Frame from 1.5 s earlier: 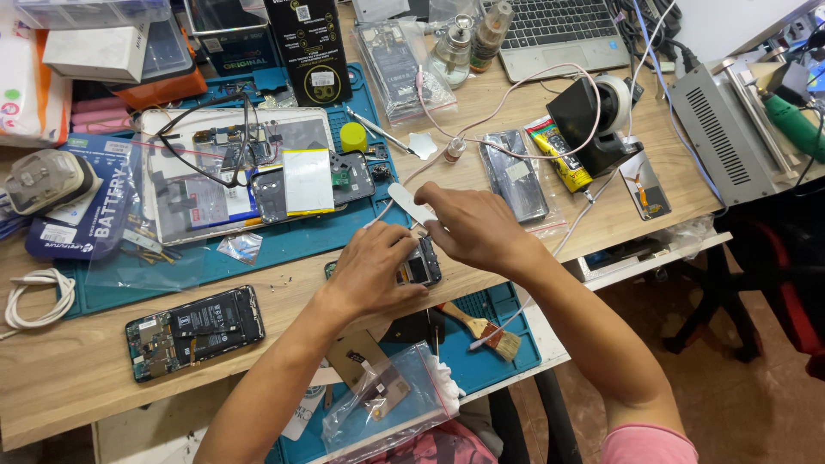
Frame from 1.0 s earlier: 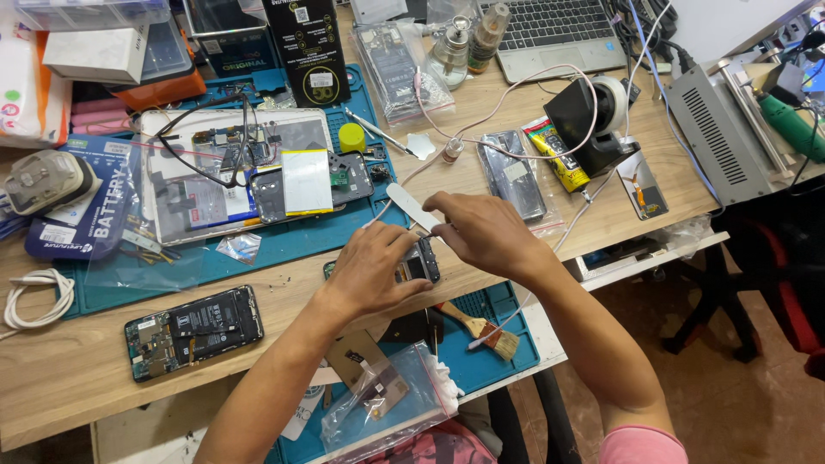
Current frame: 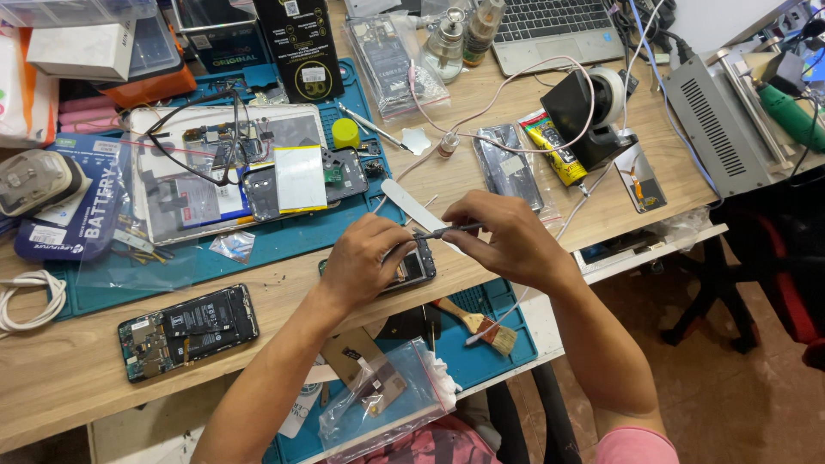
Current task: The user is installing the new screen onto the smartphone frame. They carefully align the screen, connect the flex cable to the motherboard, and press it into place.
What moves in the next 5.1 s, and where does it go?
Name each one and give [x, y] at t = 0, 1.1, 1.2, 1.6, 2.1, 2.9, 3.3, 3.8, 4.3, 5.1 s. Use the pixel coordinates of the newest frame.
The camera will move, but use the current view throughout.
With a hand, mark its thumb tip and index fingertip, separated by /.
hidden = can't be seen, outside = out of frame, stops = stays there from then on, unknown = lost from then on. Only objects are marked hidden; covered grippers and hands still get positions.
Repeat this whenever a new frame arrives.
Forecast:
precision screwdriver with red cap: [445, 232] [434, 244] [433, 247] [433, 245] hidden hidden hidden hidden hidden [445, 250]
left hand: [415, 250]/[414, 249] [413, 268]/[412, 267] [413, 268]/[413, 267] [413, 267]/[411, 269] [410, 271]/[408, 269] [412, 247]/[404, 211] [428, 291]/[412, 246] [428, 292]/[414, 247] [424, 288]/[415, 245] [418, 266]/[419, 261]
right hand: [445, 241]/[444, 228] [448, 251]/[445, 247] [441, 255]/[450, 252] [442, 255]/[444, 247] [438, 249]/[424, 233] [435, 245]/[425, 228] [435, 246]/[435, 224] [439, 243]/[437, 228] [440, 248]/[439, 229] [449, 261]/[452, 252]

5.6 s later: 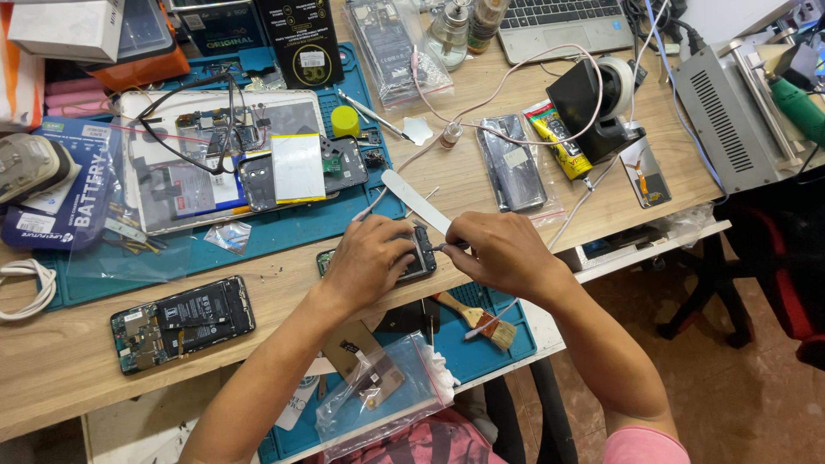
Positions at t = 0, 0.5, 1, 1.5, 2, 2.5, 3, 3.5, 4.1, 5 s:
left hand: [415, 262]/[413, 258] [413, 263]/[413, 257] [418, 262]/[415, 256] [415, 267]/[407, 265] [415, 265]/[409, 266] [413, 266]/[408, 265] [415, 269]/[409, 267] [353, 185]/[354, 186] [433, 291]/[422, 248] [429, 289]/[418, 247]
right hand: [451, 253]/[454, 251] [454, 246]/[458, 244] [448, 253]/[448, 251] [456, 255]/[461, 255] [453, 254]/[462, 253] [436, 254]/[423, 246] [446, 252]/[451, 250] [443, 263]/[437, 259] [444, 256]/[436, 240] [440, 257]/[423, 234]

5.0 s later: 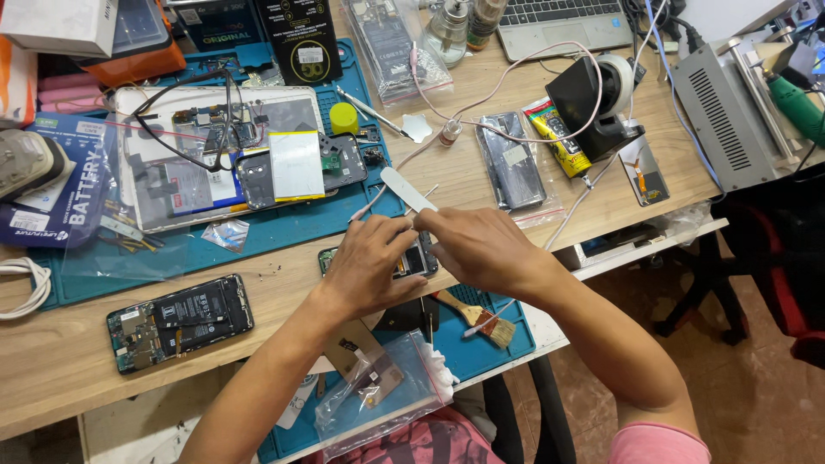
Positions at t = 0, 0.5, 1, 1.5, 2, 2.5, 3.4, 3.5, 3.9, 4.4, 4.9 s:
left hand: [429, 287]/[418, 244] [431, 283]/[418, 241] [421, 264]/[419, 256] [417, 263]/[410, 264] [417, 260]/[411, 263] [416, 246]/[412, 247] [427, 292]/[423, 247] [426, 289]/[424, 246] stops
right hand: [439, 254]/[423, 231] [448, 258]/[434, 236] [453, 256]/[449, 247] [457, 254]/[462, 253] [455, 258]/[456, 260] [446, 255]/[434, 243] [445, 251]/[437, 232] [447, 245]/[435, 230] [447, 257]/[431, 230] [442, 258]/[439, 229] [448, 261]/[434, 219]

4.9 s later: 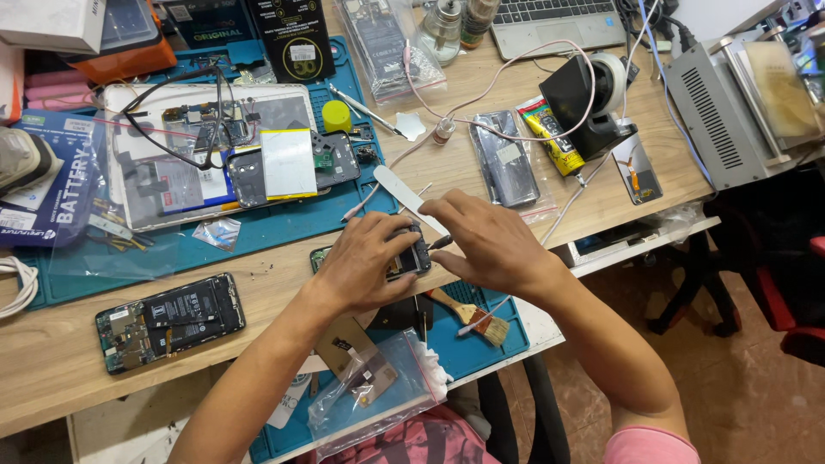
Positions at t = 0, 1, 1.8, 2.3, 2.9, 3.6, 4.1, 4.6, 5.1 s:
precision screwdriver with red cap: [441, 242] [449, 247] [451, 253] [449, 261] hidden hidden hidden hidden hidden
left hand: [416, 285]/[418, 246] [419, 269]/[418, 257] [416, 262]/[410, 262] stops
right hand: [441, 259]/[426, 216] [453, 258]/[457, 251] [456, 262]/[461, 259] [455, 269]/[462, 266] [440, 277]/[430, 274] [438, 265]/[445, 267] [441, 267]/[444, 267] [438, 268]/[436, 261] [450, 267]/[442, 255]

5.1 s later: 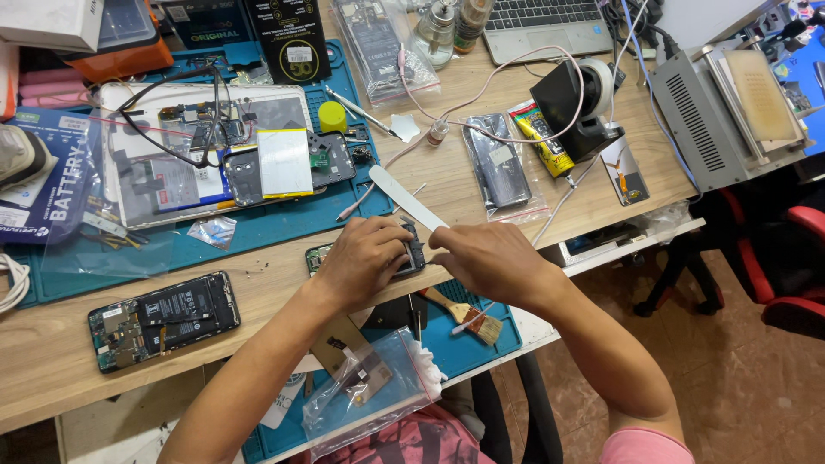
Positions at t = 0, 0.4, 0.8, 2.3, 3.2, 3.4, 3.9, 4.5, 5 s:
opened smartphone frame with empty battery bay: [375, 255] [376, 253] [377, 252] [385, 258] [391, 274] [380, 297] [368, 309] stops
precision screwdriver with red cap: hidden [436, 262] [448, 260] [472, 202] stops
left hand: [408, 262]/[402, 265] [410, 257]/[404, 261] [412, 253]/[411, 254] [413, 298]/[407, 236] [427, 304]/[377, 225] [347, 248]/[396, 252] [336, 269]/[396, 278] [338, 277]/[394, 272] [336, 278]/[394, 276]
right hand: [444, 263]/[436, 251] [443, 271]/[443, 249] [450, 271]/[452, 259] [422, 259]/[429, 246] [422, 254]/[421, 234] [414, 257]/[410, 238] [408, 227]/[412, 224] [410, 229]/[411, 225] [414, 228]/[421, 229]

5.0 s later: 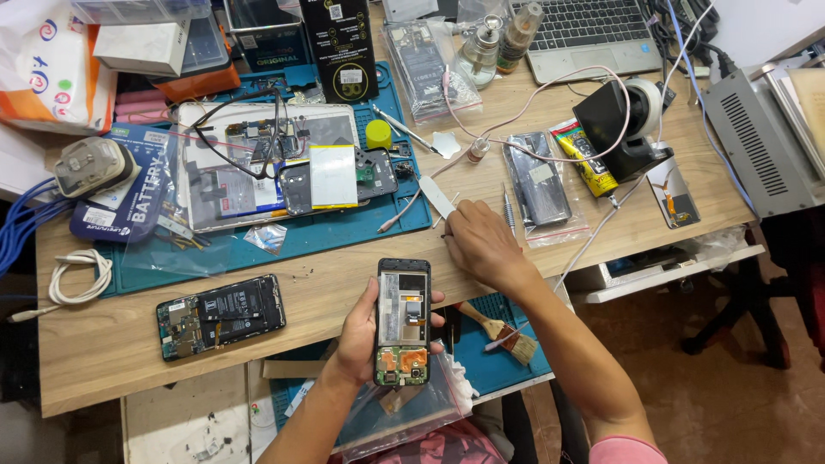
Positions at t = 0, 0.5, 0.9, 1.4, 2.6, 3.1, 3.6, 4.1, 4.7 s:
opened smartphone frame with empty battery bay: [404, 322] [403, 322] [403, 323] [403, 322] [403, 334] [406, 333] [410, 337] stops
left hand: [375, 285]/[431, 286] [376, 285]/[429, 293] [376, 290]/[430, 295] [380, 292]/[427, 291] [377, 295]/[431, 295] [383, 307]/[433, 307] [388, 303]/[440, 315] [389, 304]/[445, 325] [389, 301]/[445, 318]
right hand: [452, 240]/[459, 242] [450, 244]/[446, 244] [413, 268]/[398, 272] [412, 275]/[407, 275] [435, 268]/[431, 266] [435, 286]/[431, 282] [422, 286]/[419, 282] stops

